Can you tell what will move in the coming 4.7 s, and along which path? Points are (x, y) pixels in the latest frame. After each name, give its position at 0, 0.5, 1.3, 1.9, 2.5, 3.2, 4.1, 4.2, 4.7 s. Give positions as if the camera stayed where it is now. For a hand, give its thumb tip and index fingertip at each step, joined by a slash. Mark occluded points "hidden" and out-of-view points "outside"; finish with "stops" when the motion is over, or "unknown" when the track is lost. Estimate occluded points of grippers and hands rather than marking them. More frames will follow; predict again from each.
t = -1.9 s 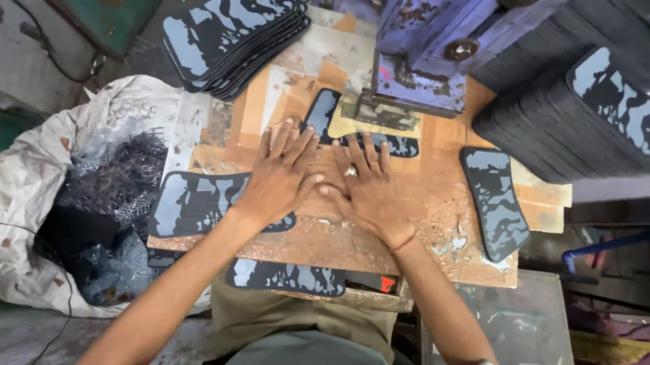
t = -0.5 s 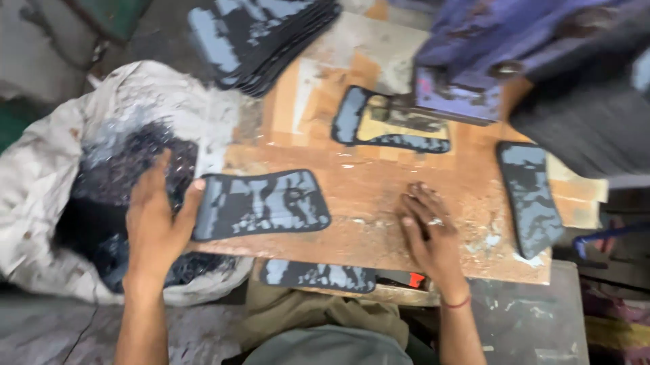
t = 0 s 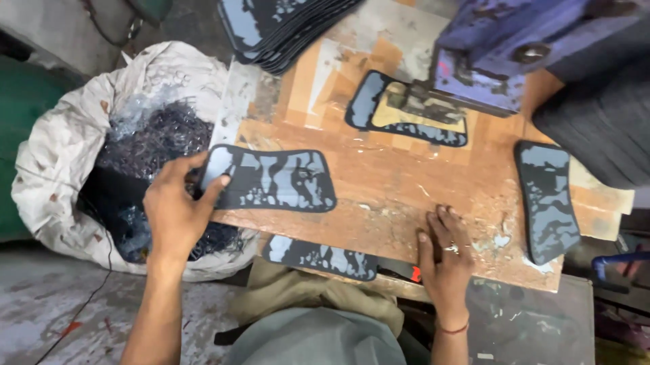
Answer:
black and grey camouflage pad: (269, 179) (222, 200) hidden hidden hidden hidden hidden hidden hidden
black and grey camouflage pad: (402, 120) (402, 120) (402, 120) (402, 120) (409, 123) (311, 151) (299, 151) (300, 153) outside
black and grey camouflage pad: (547, 201) (547, 201) (547, 201) (527, 185) (424, 203) (422, 199) (411, 202) (413, 201) (420, 170)
left hand: (225, 179)/(203, 156) (157, 224)/(132, 209) (128, 254)/(123, 254) (277, 188)/(274, 164) (352, 113)/(333, 124) (250, 151)/(250, 143) (251, 152)/(253, 141) (251, 153)/(253, 141) outside
right hand: (425, 233)/(431, 215) (417, 244)/(422, 224) (434, 244)/(445, 224) (522, 206)/(531, 196) (400, 229)/(408, 217) (410, 220)/(415, 214) (413, 219)/(418, 213) (413, 219)/(418, 213) (396, 221)/(407, 204)

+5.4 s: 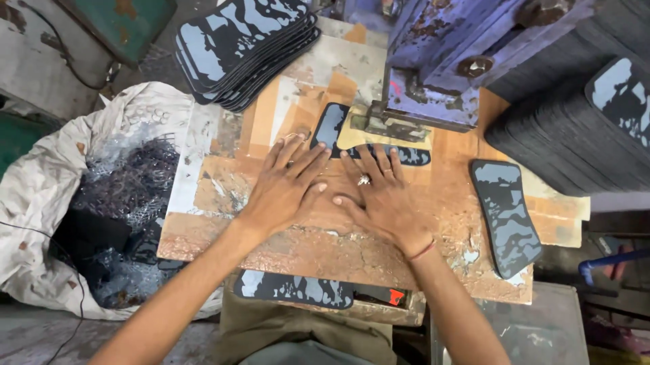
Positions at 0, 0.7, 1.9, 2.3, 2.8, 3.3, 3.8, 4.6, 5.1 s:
black and grey camouflage pad: (368, 146) (358, 119) (358, 119) (358, 119) (358, 119) (370, 120) (253, 160) (221, 177) (221, 177)
black and grey camouflage pad: (505, 216) (505, 216) (532, 171) (399, 206) (393, 204) (391, 204) (402, 207) (383, 130) (383, 125)
left hand: (322, 186)/(325, 153) (328, 182)/(323, 152) (285, 198)/(275, 167) (289, 194)/(279, 164) (287, 173)/(268, 138) (327, 115)/(312, 122) (201, 176)/(180, 187) (340, 181)/(332, 144) (335, 183)/(321, 148)
right hand: (336, 198)/(345, 154) (344, 205)/(349, 165) (527, 192)/(533, 186) (378, 226)/(390, 205) (373, 220)/(382, 200) (369, 227)/(377, 207) (371, 237)/(380, 216) (340, 192)/(353, 148) (355, 219)/(359, 180)

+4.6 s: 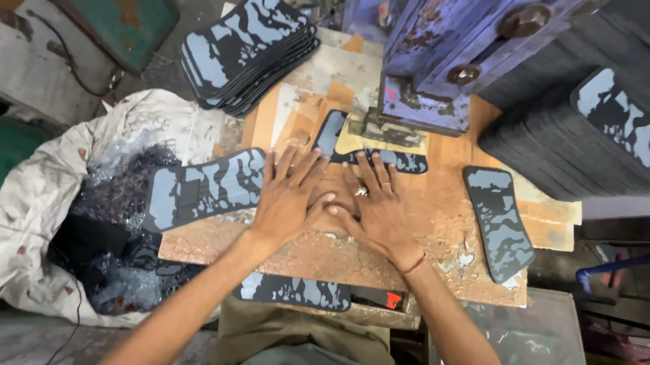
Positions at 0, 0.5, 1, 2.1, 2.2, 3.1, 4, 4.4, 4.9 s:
black and grey camouflage pad: (208, 189) (208, 189) (177, 201) (229, 28) stops
black and grey camouflage pad: (368, 152) (366, 149) (366, 149) (366, 149) (366, 149) (229, 202) (197, 202) (197, 202) (204, 52)
black and grey camouflage pad: (498, 222) (498, 222) (498, 222) (392, 233) (390, 237) (382, 239) (373, 162) (363, 150) (363, 150)
left hand: (329, 196)/(323, 158) (324, 197)/(311, 162) (154, 210)/(123, 200) (277, 194)/(271, 165) (278, 194)/(269, 162) (183, 211)/(163, 214) (339, 203)/(329, 165) (240, 187)/(205, 151) (164, 77)/(153, 58)
right hand: (330, 207)/(344, 162) (344, 235)/(349, 196) (360, 257)/(368, 227) (370, 256)/(379, 238) (363, 255)/(373, 239) (352, 269)/(363, 242) (344, 212)/(357, 172) (358, 256)/(366, 221) (409, 236)/(423, 217)

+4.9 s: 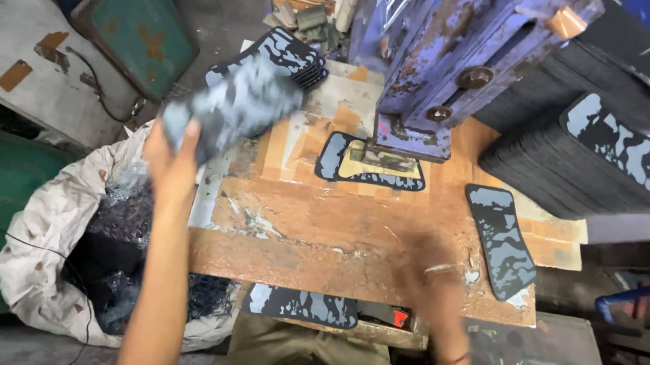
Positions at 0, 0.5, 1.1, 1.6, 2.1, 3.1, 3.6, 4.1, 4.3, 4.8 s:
black and grey camouflage pad: (232, 107) (258, 107) (258, 107) (258, 107) (258, 107) (258, 107) (258, 107) hidden hidden hidden
black and grey camouflage pad: (367, 169) (367, 169) (367, 169) (372, 198) (233, 233) (224, 236) (226, 253) (260, 193) (287, 146) (287, 146)
black and grey camouflage pad: (500, 239) (446, 242) (383, 252) (384, 255) (369, 202) (356, 195) stops
black and grey camouflage pad: (611, 138) (611, 138) (611, 138) (611, 138) (611, 138) (611, 138) (611, 138) (506, 151) (535, 167) (442, 268)
left hand: (194, 127)/(185, 112) (276, 219)/(272, 195) (302, 211)/(286, 182) (326, 212)/(314, 218) (292, 232)/(278, 195) (331, 236)/(320, 207) (191, 271)/(167, 260) unknown
right hand: (407, 259)/(419, 242) (446, 269)/(448, 257) (362, 277)/(370, 258) (365, 280)/(371, 263) (336, 265)/(342, 232) (347, 259)/(350, 224) (382, 296)/(387, 267) (486, 161)/(491, 143) (537, 181)/(534, 174) (399, 297)/(403, 282)

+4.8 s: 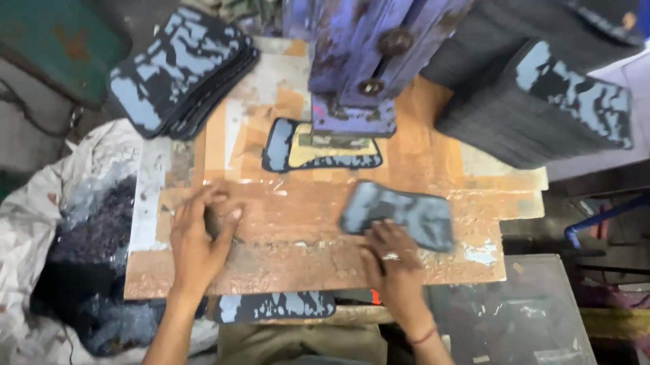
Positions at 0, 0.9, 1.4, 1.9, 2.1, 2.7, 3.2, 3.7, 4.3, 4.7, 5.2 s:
black and grey camouflage pad: (319, 153) (253, 191) (163, 213) (163, 213) (163, 213) (165, 202) (179, 15) (161, 36) stops
black and grey camouflage pad: (397, 215) (358, 216) (328, 166) (327, 154) (329, 154) (316, 139) (316, 139) (316, 139) (316, 139) (322, 144) (199, 205)
left hand: (237, 212)/(217, 184) (205, 208)/(197, 211) (298, 193)/(293, 159) (304, 203)/(294, 162) (304, 198)/(292, 161) (145, 198)/(94, 176) (137, 43)/(114, 18) (236, 188)/(231, 161) (256, 172)/(239, 139) (281, 138)/(268, 142) (153, 200)/(152, 198)
right hand: (366, 249)/(371, 233) (332, 258)/(332, 238) (299, 213)/(313, 166) (309, 208)/(320, 167) (308, 205)/(318, 166) (336, 251)/(340, 217) (342, 246)/(348, 219) (344, 238)/(347, 216) (346, 239)/(347, 226) (342, 242)/(341, 229) (337, 274)/(334, 258)

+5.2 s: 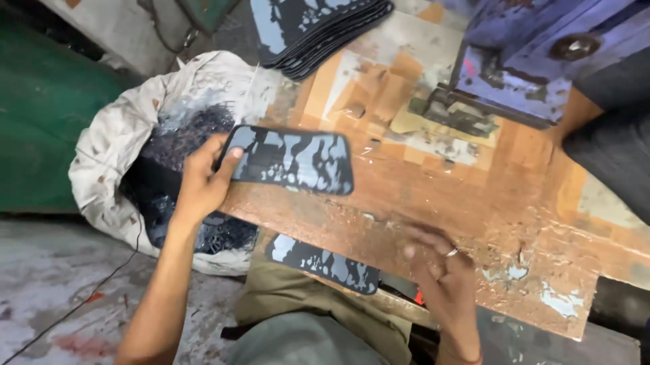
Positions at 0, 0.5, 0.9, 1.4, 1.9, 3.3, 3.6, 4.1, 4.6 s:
black and grey camouflage pad: (288, 159) (291, 147) (294, 125) outside outside (227, 46) (231, 39) outside (180, 15)
stack of camouflage pads: (315, 30) (315, 30) (315, 30) (315, 30) (270, 0) (150, 52) (162, 41) outside (129, 9)
left hand: (243, 152)/(241, 150) (239, 150)/(241, 146) (241, 122)/(236, 105) (257, 13)/(224, 3) (268, 25)/(259, 28) (214, 78)/(207, 50) (216, 73)/(209, 45) (305, 16)/(290, 5) (173, 71)/(182, 56)
right hand: (406, 253)/(405, 237) (374, 332)/(368, 300) (390, 274)/(392, 252) (396, 240)/(397, 234) (403, 239)/(403, 231) (401, 234)/(403, 226) (402, 233)/(403, 226) (405, 238)/(405, 230) (398, 236)/(400, 224)

